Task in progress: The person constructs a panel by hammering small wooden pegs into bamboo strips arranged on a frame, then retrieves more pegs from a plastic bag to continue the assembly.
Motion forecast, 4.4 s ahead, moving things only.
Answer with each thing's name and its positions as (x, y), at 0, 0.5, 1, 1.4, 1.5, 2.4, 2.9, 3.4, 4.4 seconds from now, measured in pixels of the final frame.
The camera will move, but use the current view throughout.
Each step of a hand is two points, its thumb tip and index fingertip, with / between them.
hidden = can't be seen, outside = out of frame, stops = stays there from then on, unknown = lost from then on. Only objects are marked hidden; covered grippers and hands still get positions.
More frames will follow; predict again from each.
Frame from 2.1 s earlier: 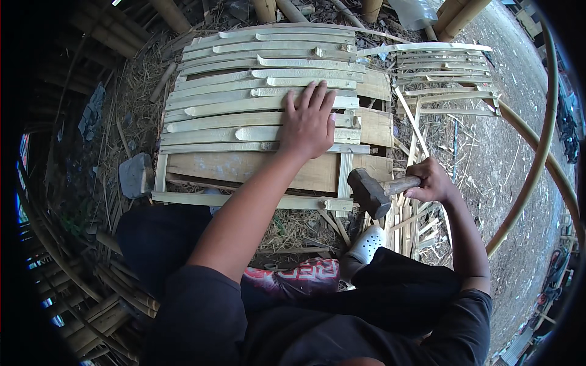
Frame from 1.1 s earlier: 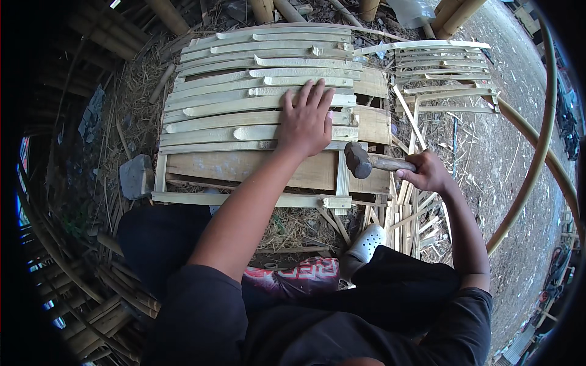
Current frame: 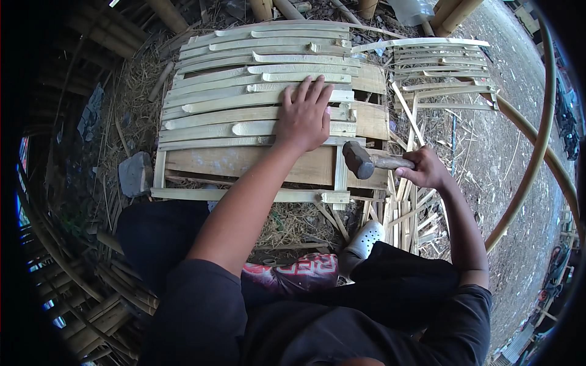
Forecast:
hammer with wooden handle: (380, 161) (388, 155) (380, 158) (395, 178) (379, 156) (410, 176) (383, 154) (393, 171) (388, 169)
right hand: (394, 172)/(413, 171) (398, 166)/(410, 168) (394, 167)/(411, 172) (406, 182)/(412, 178) (392, 168)/(408, 170) (421, 184)/(416, 177) (395, 165)/(410, 168) (411, 181)/(422, 172) (405, 179)/(422, 171)

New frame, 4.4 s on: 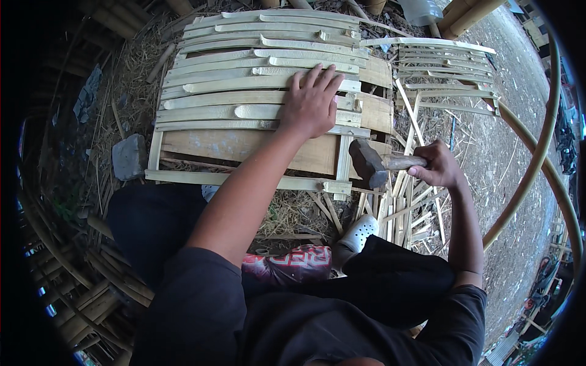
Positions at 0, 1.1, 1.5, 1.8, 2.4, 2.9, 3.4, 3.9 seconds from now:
hammer with wooden handle: (389, 163) (456, 159) (384, 166) (375, 151) stops
left hand: (332, 97)/(340, 72) (342, 108)/(354, 90) (348, 135)/(354, 107) (345, 133)/(346, 113) (346, 131)/(341, 120) (348, 124)/(338, 120) (349, 124)/(340, 120) (351, 128)/(348, 109)
right hand: (406, 174)/(423, 168) (439, 202)/(440, 242) (387, 185)/(374, 216) (376, 161)/(371, 199) (374, 163)/(368, 199) (380, 160)/(370, 192) (378, 162)/(370, 195) (378, 163)/(373, 196)

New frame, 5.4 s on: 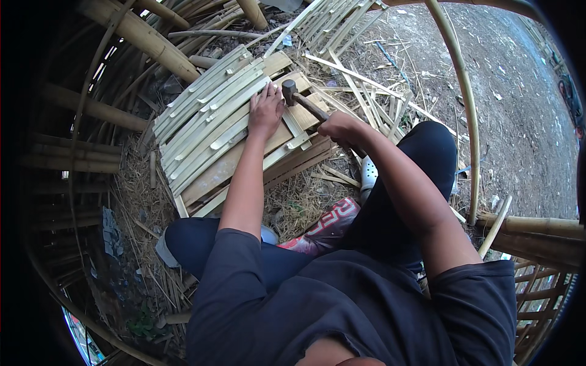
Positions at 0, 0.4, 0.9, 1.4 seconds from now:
left hand: (282, 102)/(279, 87) (284, 101)/(280, 87) (286, 107)/(283, 103) (285, 105)/(279, 108)

